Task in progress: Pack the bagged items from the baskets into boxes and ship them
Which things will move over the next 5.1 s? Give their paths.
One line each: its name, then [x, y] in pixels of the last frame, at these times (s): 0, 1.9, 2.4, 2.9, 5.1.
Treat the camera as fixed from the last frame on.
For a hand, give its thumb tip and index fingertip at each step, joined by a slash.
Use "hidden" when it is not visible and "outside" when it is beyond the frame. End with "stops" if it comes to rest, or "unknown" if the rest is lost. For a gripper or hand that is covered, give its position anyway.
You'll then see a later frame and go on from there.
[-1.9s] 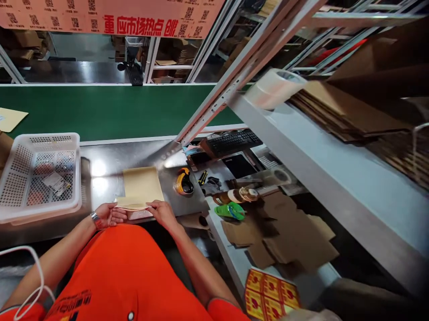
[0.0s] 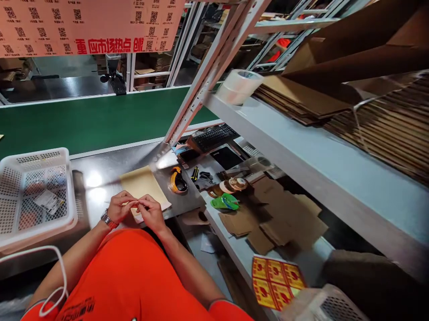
small yellow padded envelope: [136, 211] hidden [154, 213] [139, 208] hidden
large yellow envelope: [145, 187] [145, 187] [145, 187] [120, 191] [114, 191]

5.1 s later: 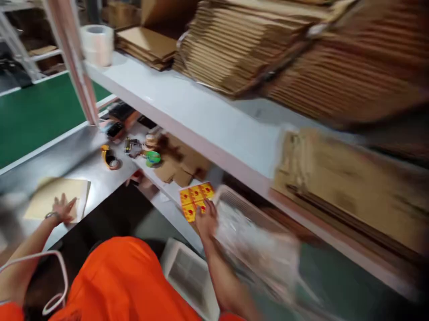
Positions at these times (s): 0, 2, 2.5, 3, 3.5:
large yellow envelope: [56, 198] [53, 199] [55, 195] [57, 190] [57, 187]
left hand: [72, 224]/[72, 202] [96, 215]/[79, 205] [89, 207]/[78, 197] [88, 218]/[78, 205] [83, 223]/[71, 211]
right hand: [197, 206]/[199, 199] [72, 200]/[73, 188] [75, 196]/[74, 189] [80, 195]/[77, 187] [79, 195]/[76, 187]

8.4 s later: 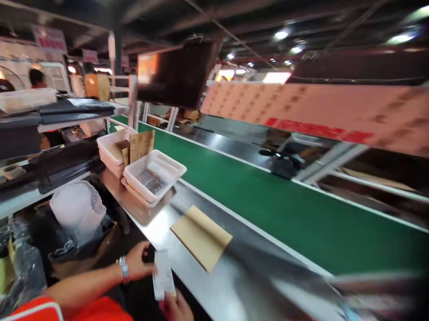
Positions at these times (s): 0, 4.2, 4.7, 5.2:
white shipping label: [163, 274] [212, 276] outside outside
left hand: [156, 266]/[154, 251] [207, 255]/[199, 253] unknown
right hand: [163, 270]/[160, 275] [219, 306]/[215, 309] unknown

